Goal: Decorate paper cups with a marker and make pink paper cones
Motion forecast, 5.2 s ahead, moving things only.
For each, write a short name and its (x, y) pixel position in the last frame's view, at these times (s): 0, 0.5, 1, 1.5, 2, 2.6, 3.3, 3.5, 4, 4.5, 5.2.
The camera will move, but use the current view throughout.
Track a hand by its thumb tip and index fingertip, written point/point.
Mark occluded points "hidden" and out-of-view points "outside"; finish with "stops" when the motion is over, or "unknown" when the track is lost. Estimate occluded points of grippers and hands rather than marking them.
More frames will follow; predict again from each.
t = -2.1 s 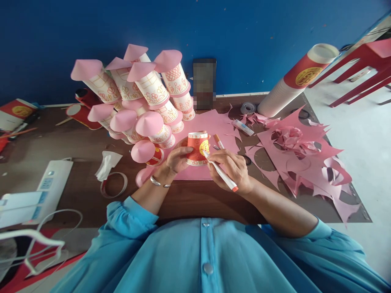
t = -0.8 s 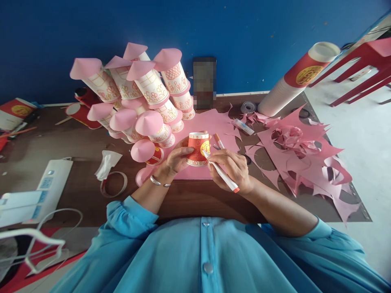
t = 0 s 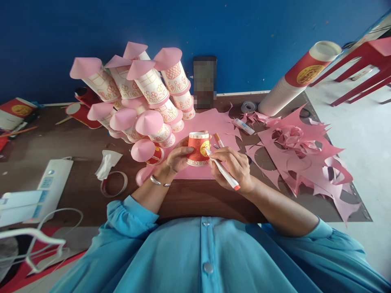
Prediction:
left hand: (194, 149)/(207, 131) (194, 148)/(204, 129) (194, 148)/(205, 128) (195, 149)/(205, 129) (196, 149)/(205, 130) (198, 150)/(207, 129) (196, 149)/(206, 130) (196, 149)/(205, 128) (194, 148)/(204, 128) (191, 140)/(202, 133) (198, 148)/(204, 134)

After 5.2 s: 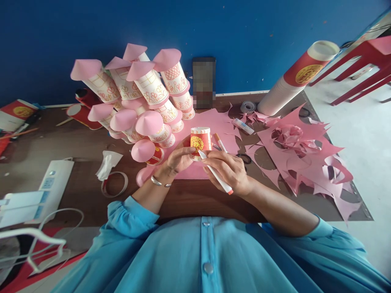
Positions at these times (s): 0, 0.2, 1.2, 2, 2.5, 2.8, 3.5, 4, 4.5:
left hand: (198, 148)/(204, 134) (198, 149)/(203, 134) (206, 152)/(205, 142) stops
right hand: (207, 165)/(201, 162) (207, 165)/(201, 163) (210, 161)/(206, 160) (211, 160)/(206, 161) stops

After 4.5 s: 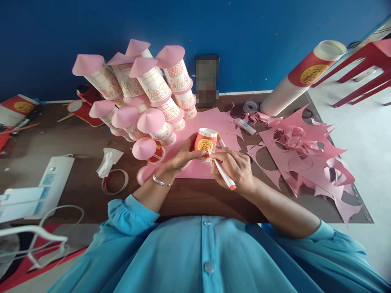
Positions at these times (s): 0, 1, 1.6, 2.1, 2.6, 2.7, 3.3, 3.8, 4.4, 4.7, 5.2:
white marker with orange-red end: (222, 171) (221, 173) (221, 172) (220, 172) (220, 170) (221, 170) (222, 170) (238, 156) (221, 144) stops
left hand: (207, 151)/(208, 139) (208, 154)/(210, 140) (210, 155)/(211, 140) (209, 156)/(211, 139) (211, 157)/(213, 140) (211, 157)/(212, 140) (211, 157)/(212, 140) (201, 149)/(203, 129) (196, 148)/(204, 134) (194, 145)/(203, 133) (193, 144)/(203, 134)
right hand: (215, 159)/(210, 160) (214, 160)/(209, 163) (212, 159)/(208, 161) (213, 160)/(208, 161) (212, 159)/(208, 161) (213, 159)/(209, 161) (214, 158)/(208, 160) (226, 154)/(223, 142) (204, 158)/(212, 135) (202, 160)/(211, 135) (205, 157)/(212, 134)

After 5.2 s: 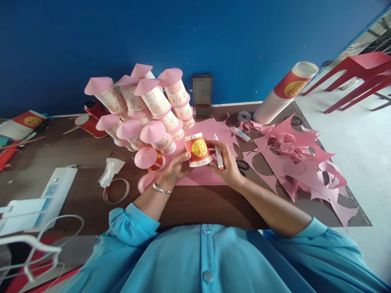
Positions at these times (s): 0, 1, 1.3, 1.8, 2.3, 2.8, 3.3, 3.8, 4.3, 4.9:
white marker with orange-red end: (218, 151) (216, 152) (224, 157) (219, 172) stops
right hand: (203, 164)/(209, 142) (210, 161)/(207, 143) (216, 155)/(210, 145) (210, 167)/(207, 165) stops

